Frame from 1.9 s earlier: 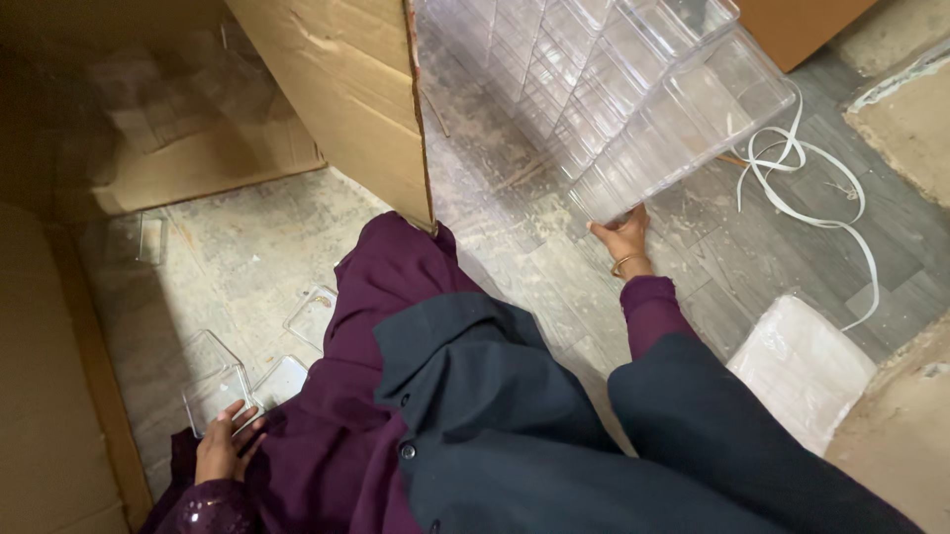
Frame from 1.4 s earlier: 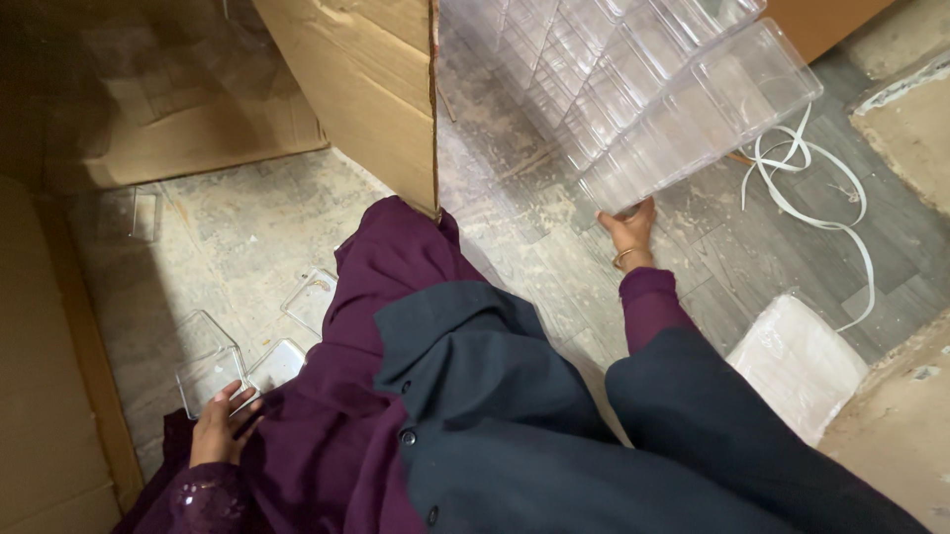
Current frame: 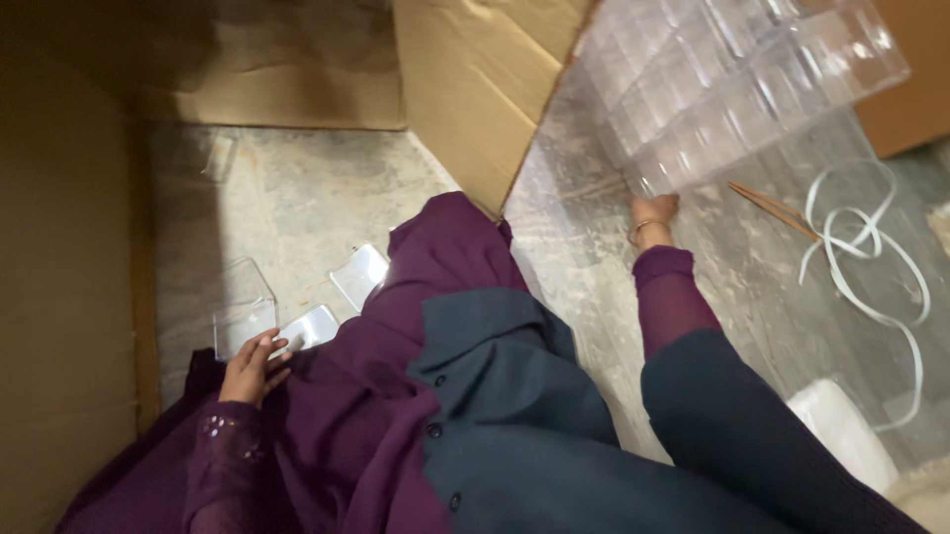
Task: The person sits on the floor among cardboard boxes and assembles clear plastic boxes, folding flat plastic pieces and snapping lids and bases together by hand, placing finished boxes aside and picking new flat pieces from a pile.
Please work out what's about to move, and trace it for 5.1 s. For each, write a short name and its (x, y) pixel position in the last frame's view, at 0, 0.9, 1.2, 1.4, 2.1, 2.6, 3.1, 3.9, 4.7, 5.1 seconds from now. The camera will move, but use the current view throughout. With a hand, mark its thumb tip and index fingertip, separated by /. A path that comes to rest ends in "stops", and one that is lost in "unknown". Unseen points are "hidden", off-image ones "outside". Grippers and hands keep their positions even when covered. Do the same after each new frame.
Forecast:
stack of clear plastic boxes: (727, 86) (597, 156) stops
bunch of clear plastic box bases: hidden hidden hidden (267, 40) (253, 95) (256, 174) stops
left hand: (268, 333)/(278, 327) (304, 337)/(283, 312) (292, 323)/(276, 301) (283, 320)/(273, 303) (277, 311)/(280, 301) (268, 310)/(269, 299) (266, 308)/(267, 295) (256, 296)/(256, 281) (261, 286)/(253, 270) (270, 286)/(253, 268)
right hand: (623, 186)/(663, 171) (509, 221)/(545, 239) (364, 141)/(391, 107) (210, 30)/outside (250, 96)/(211, 54) (310, 72)/(308, 63) outside (313, 77)/(325, 56) (332, 145)/(326, 131) (323, 232)/(314, 218)

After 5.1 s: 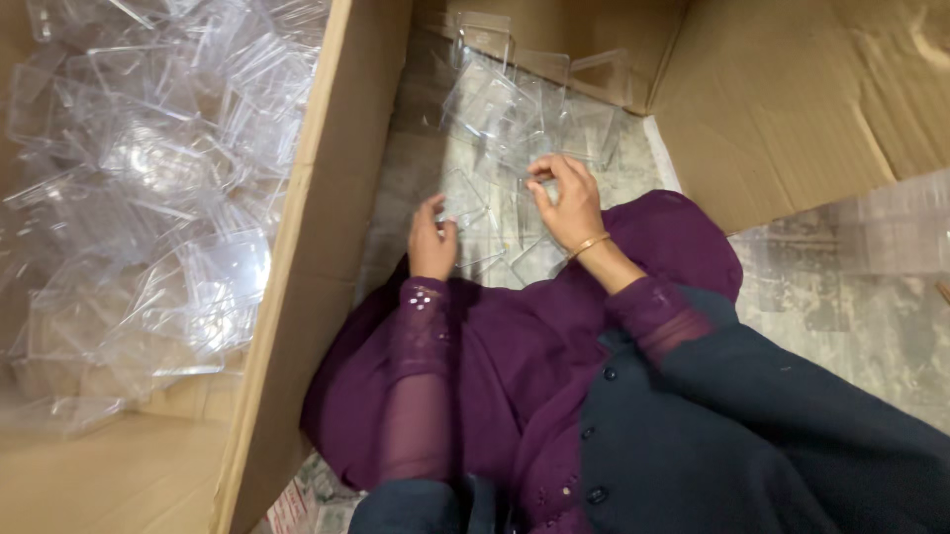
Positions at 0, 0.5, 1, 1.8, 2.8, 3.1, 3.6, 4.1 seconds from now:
bunch of clear plastic lids: hidden hidden hidden (184, 62) (466, 265) stops
bunch of clear plastic lids: hidden hidden hidden hidden hidden outside (98, 35) (516, 298)
left hand: (451, 216)/(442, 194) (356, 203)/(355, 173) (270, 98)/(250, 18) (210, 109)/(170, 29) (280, 61)/outside (223, 63)/outside (92, 61)/(88, 56) (494, 310)/(500, 284)
right hand: (536, 187)/(539, 172) (570, 190)/(570, 159) (638, 218)/(668, 179) (628, 214)/(646, 185) (628, 222)/(645, 192) (627, 227)/(641, 197) (623, 220)/(634, 194) (619, 212)/(628, 192)

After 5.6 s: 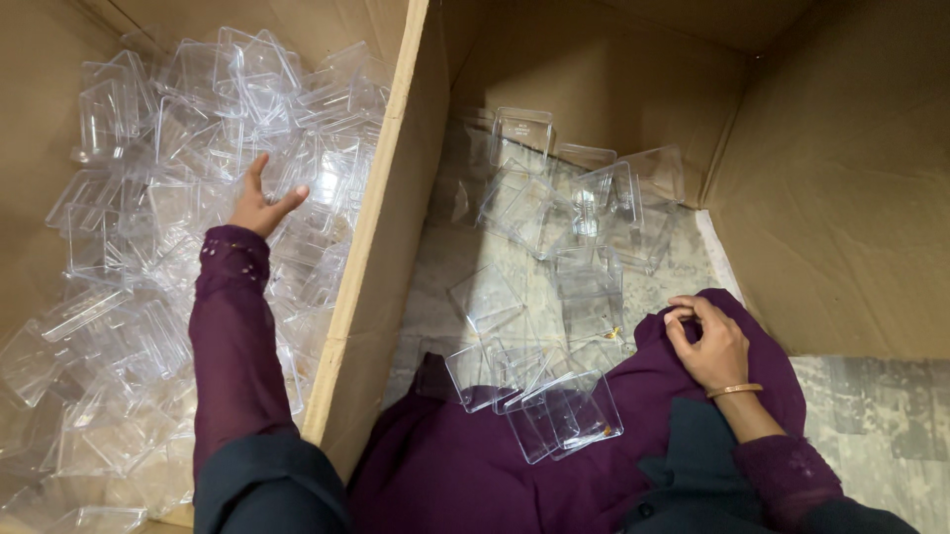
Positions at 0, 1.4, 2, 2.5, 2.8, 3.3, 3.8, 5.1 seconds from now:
clear plastic lid: hidden hidden hidden (498, 350) (524, 380) (430, 319) (444, 340) (438, 327)
clear plastic box base: hidden hidden hidden hidden hidden (637, 301) (645, 350) (645, 350)
bunch of clear plastic lids: (564, 415) (564, 415) (564, 415) (564, 415) (564, 415) (564, 415) (561, 406) (558, 389)
left hand: (309, 189)/(260, 146) (540, 416)/(548, 347) (514, 369)/(474, 303) (486, 358)/(460, 310) (508, 367)/(494, 314) (394, 326)/(411, 301) (401, 336)/(434, 302) (403, 324)/(431, 296)
right hand: (668, 318)/(674, 302) (637, 300)/(647, 268) (565, 283)/(605, 226) (651, 246)/(654, 242) (536, 363)/(530, 352) (654, 262)/(657, 262) (558, 356)/(555, 321) (571, 207)/(564, 210)

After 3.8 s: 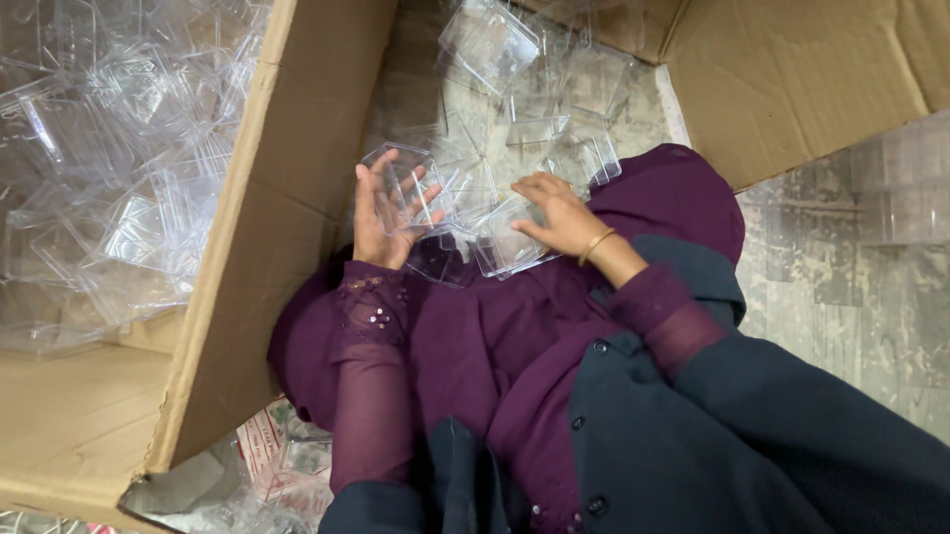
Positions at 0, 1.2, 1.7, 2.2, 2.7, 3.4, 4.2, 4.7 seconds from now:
clear plastic lid: (404, 190) (399, 183) (459, 213) (463, 211) (461, 214) (463, 223) (470, 221) (481, 223)
clear plastic box base: hidden hidden (549, 163) (512, 203) (498, 214) (503, 222) (507, 224) (520, 223)
left hand: (358, 170)/(394, 152) (361, 165)/(393, 154) (405, 181)/(443, 173) (427, 182)/(469, 175) (439, 183)/(475, 178) (444, 191)/(480, 187) (465, 203)/(471, 171) (505, 264)/(476, 167)
right hand: (517, 220)/(516, 188) (527, 24)/(521, 31) (539, 175)/(533, 160) (496, 252)/(498, 165) (490, 266)/(481, 159) (491, 276)/(483, 173) (499, 277)/(491, 181) (513, 273)/(498, 177)

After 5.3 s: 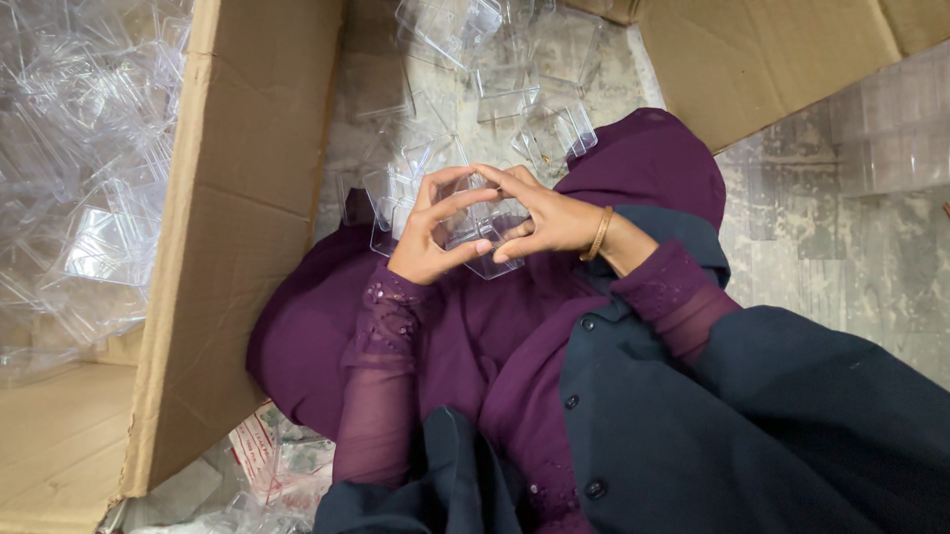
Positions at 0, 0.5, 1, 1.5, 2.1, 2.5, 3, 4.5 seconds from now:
clear plastic lid: (466, 217) (465, 206) (464, 209) (461, 206) (464, 216) (455, 200) (461, 200) (752, 205)
clear plastic box base: (502, 215) (504, 203) (503, 209) (500, 205) (494, 216) (473, 208) (469, 209) (752, 211)
left hand: (489, 250)/(490, 197) (490, 246)/(468, 161) (494, 252)/(452, 143) (493, 253)/(451, 143) (498, 250)/(486, 171) (440, 187)/(448, 161) (416, 173)/(439, 164) (391, 178)/(394, 166)
right hand: (501, 258)/(473, 164) (504, 253)/(485, 156) (499, 261)/(482, 160) (499, 258)/(479, 161) (503, 256)/(477, 168) (480, 240)/(470, 159) (473, 236)/(474, 174) (534, 146)/(535, 128)

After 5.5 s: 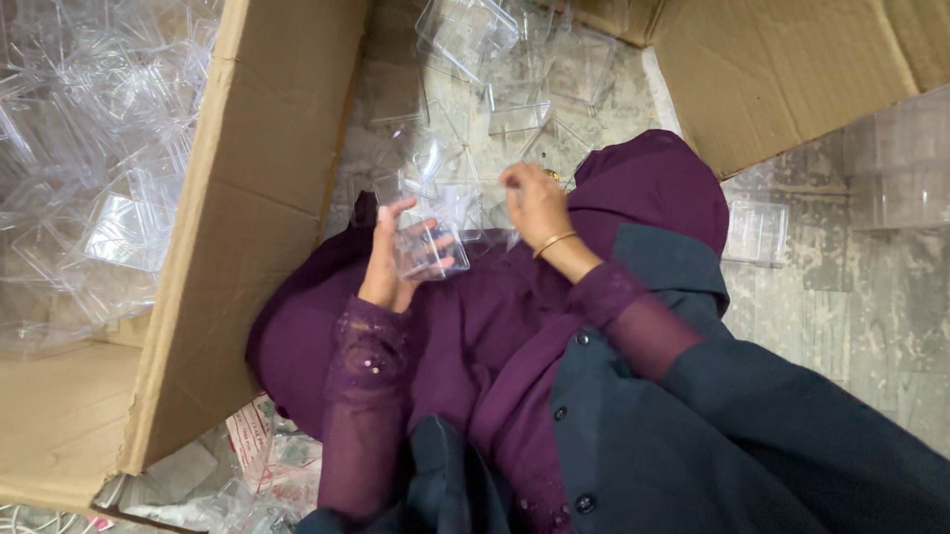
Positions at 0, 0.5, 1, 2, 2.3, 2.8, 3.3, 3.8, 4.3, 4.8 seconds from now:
clear plastic lid: (430, 249) (446, 238) (453, 237) (456, 232) (455, 234) (464, 223) (467, 226) (469, 234) (483, 231) (481, 235)
clear plastic box base: (497, 205) (471, 223) (480, 215) (484, 229) (485, 233) (500, 220) (501, 223) (498, 235) (498, 239) (491, 244)
left hand: (382, 209)/(413, 200) (414, 199)/(452, 194) (424, 195)/(459, 192) (429, 199)/(466, 195) (432, 202)/(467, 199) (493, 261)/(463, 170) (497, 267)/(452, 165) (493, 260)/(497, 217) (474, 223)/(485, 202) (466, 216)/(478, 191)
right hand: (508, 192)/(501, 176) (471, 256)/(481, 216) (471, 262)/(478, 154) (477, 281)/(466, 180) (480, 282)/(468, 183) (501, 267)/(487, 173) (503, 273)/(483, 176) (498, 268)/(483, 179) (497, 252)/(488, 189) (497, 263)/(495, 202)

